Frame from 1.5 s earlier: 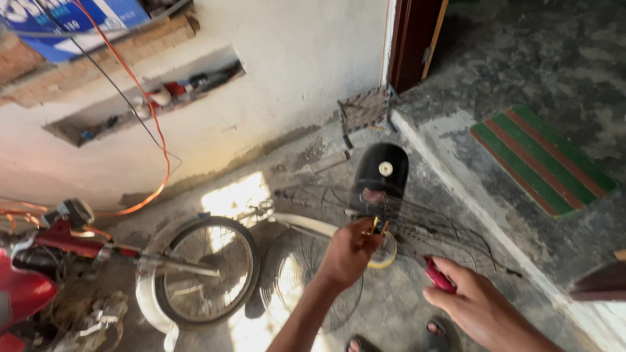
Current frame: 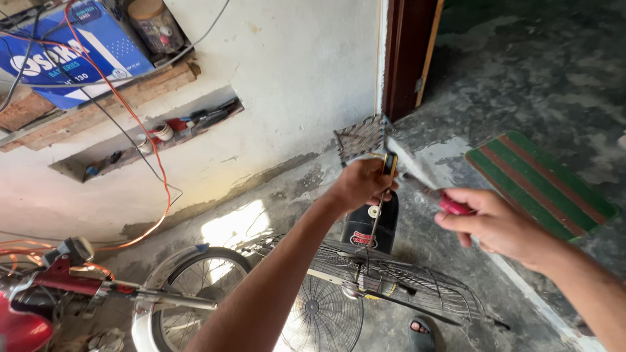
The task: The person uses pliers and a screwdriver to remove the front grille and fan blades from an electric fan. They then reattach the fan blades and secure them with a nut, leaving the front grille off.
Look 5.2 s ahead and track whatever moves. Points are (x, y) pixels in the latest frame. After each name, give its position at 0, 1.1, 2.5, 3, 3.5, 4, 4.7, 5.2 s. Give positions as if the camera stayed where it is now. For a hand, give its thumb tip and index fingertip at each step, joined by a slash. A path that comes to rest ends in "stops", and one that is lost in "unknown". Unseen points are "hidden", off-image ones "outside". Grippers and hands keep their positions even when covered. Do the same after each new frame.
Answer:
red-handled pliers: (445, 200) (415, 218) stops
black and yellow screwdriver: (382, 196) (373, 239) (371, 240) (369, 238) (373, 240) (372, 235) (371, 240) (370, 240)
left hand: (391, 179)/(394, 179) (377, 233)/(376, 229) (372, 233)/(377, 228) (370, 235)/(373, 230) (374, 236)/(376, 231) (375, 231)/(379, 227) (370, 236)/(370, 226) (371, 238)/(374, 227)
right hand: (432, 221)/(438, 222) (413, 236)/(407, 222) (413, 246)/(412, 225) (411, 245)/(410, 222) (412, 241)/(408, 220) (411, 239)/(409, 224) (409, 238)/(402, 217) (414, 236)/(407, 208)

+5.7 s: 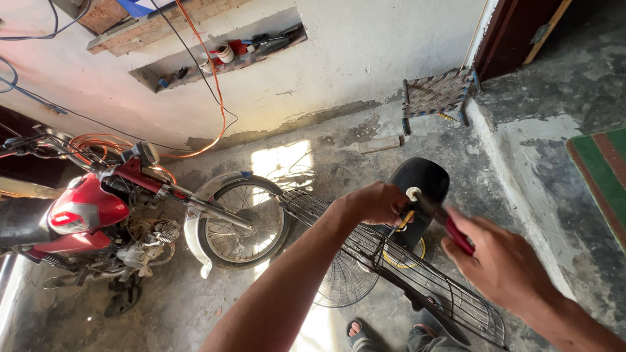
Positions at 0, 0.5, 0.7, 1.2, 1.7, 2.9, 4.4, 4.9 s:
red-handled pliers: (449, 224) (445, 226) (447, 226) (447, 224) (441, 229) (446, 232) stops
right hand: (440, 239)/(448, 200) (439, 243)/(447, 206) (438, 243)/(447, 206) (436, 238)/(446, 205) (431, 244)/(440, 213) (434, 244)/(445, 211) (436, 245)/(444, 209) (436, 249)/(446, 215)

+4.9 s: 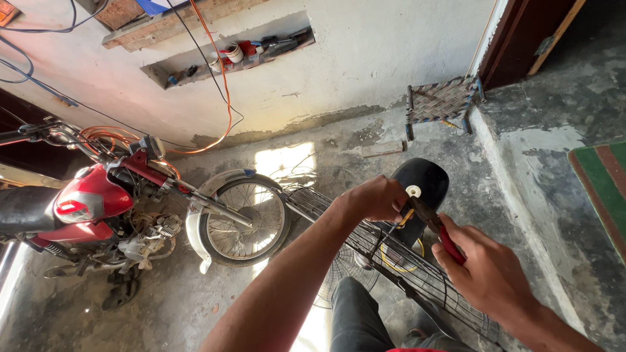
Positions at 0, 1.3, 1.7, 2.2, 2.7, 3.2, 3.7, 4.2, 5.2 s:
red-handled pliers: (441, 231) (443, 229) (442, 229) (448, 226) (451, 222) (465, 221) (440, 211) (416, 191) (404, 196)
black and yellow screwdriver: (398, 225) (398, 225) (397, 225) (398, 224) (397, 223) (391, 206) (392, 189) (391, 165) (383, 165)
left hand: (397, 220)/(402, 211) (398, 222)/(403, 211) (398, 218)/(404, 209) (397, 218)/(403, 210) (395, 215)/(402, 207) (390, 199)/(395, 195) (393, 174)/(397, 172) (385, 153)/(386, 149) (381, 156)/(378, 153)
right hand: (434, 244)/(444, 212) (434, 242)/(445, 211) (434, 244)/(445, 210) (438, 238)/(451, 208) (440, 236)/(456, 206) (450, 235)/(466, 207) (427, 211)/(425, 216) (409, 176)/(400, 177) (393, 185)/(392, 184)

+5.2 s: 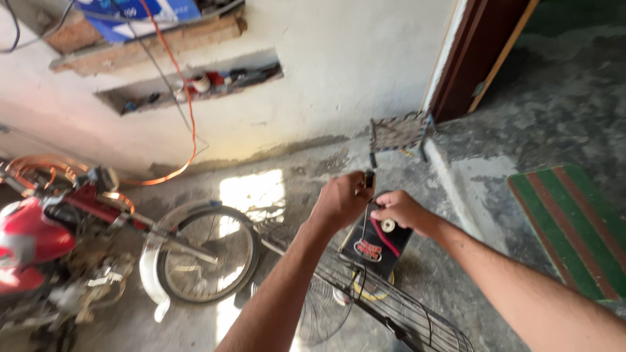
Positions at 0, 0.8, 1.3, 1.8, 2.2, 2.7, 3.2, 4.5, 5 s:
red-handled pliers: (384, 226) (399, 234) (395, 237) stops
black and yellow screwdriver: (368, 198) (372, 199) (371, 200) (392, 219) (416, 308) outside (335, 351) (350, 333) (344, 338)
metal fan blades: (349, 294) (349, 294) (349, 294) (349, 294) (349, 294) (349, 294) (334, 288) (354, 282) (348, 283)
left hand: (365, 189)/(362, 186) (371, 189)/(369, 186) (372, 191)/(370, 189) (396, 225)/(401, 210) (392, 341)/(406, 306) (288, 331)/(303, 323) (317, 304)/(307, 284) (332, 281)/(336, 278) (326, 277)/(341, 287)
right hand: (373, 215)/(371, 214) (398, 216)/(384, 215) (399, 216)/(392, 206) (401, 214)/(380, 229) (433, 279)/(402, 274) outside outside/(340, 333) (344, 325)/(350, 317) (340, 330)/(350, 311)

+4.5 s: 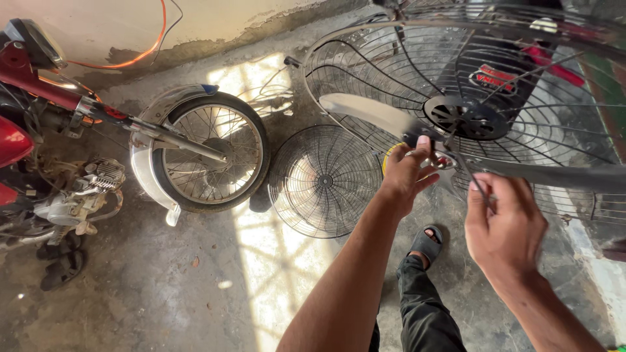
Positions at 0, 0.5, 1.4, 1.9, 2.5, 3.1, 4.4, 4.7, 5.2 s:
black and yellow screwdriver: (484, 196) (483, 200) (470, 186) (485, 179) (486, 153) (480, 161) (474, 164) hidden hidden
metal fan blades: (437, 152) (436, 150) (437, 152) (432, 148) (428, 146) (429, 149) (429, 143) stops
left hand: (426, 142)/(418, 146) (427, 133)/(441, 148) (446, 158)/(410, 142) (471, 160)/(416, 144) (461, 152)/(416, 145) (459, 154)/(412, 140) (458, 155)/(414, 141) (456, 154)/(414, 144) (453, 153)/(412, 142)
right hand: (473, 186)/(479, 176) (471, 192)/(494, 161) (464, 179)/(480, 131) (486, 181)/(483, 153) (475, 155)/(474, 157) (453, 149)/(445, 151) (451, 145)/(444, 144) (457, 144)/(447, 141) (456, 144)/(445, 140)

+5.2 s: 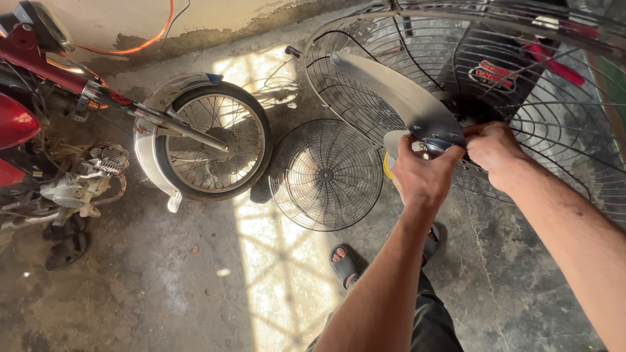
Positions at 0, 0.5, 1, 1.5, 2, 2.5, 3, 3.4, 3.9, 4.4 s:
black and yellow screwdriver: hidden hidden hidden hidden hidden hidden hidden (485, 138) outside (619, 81)
metal fan blades: (430, 142) (430, 143) (431, 144) (430, 143) (432, 142) (432, 143) (435, 144) (431, 143) (428, 147) (422, 158)
right hand: (463, 144)/(452, 140) (463, 145)/(451, 141) (459, 145)/(450, 140) (458, 147)/(448, 142) (454, 141)/(448, 138) (456, 143)/(448, 140) (459, 143)/(450, 137) (492, 152)/(489, 148) outside/(621, 207) (625, 98)/(605, 94)

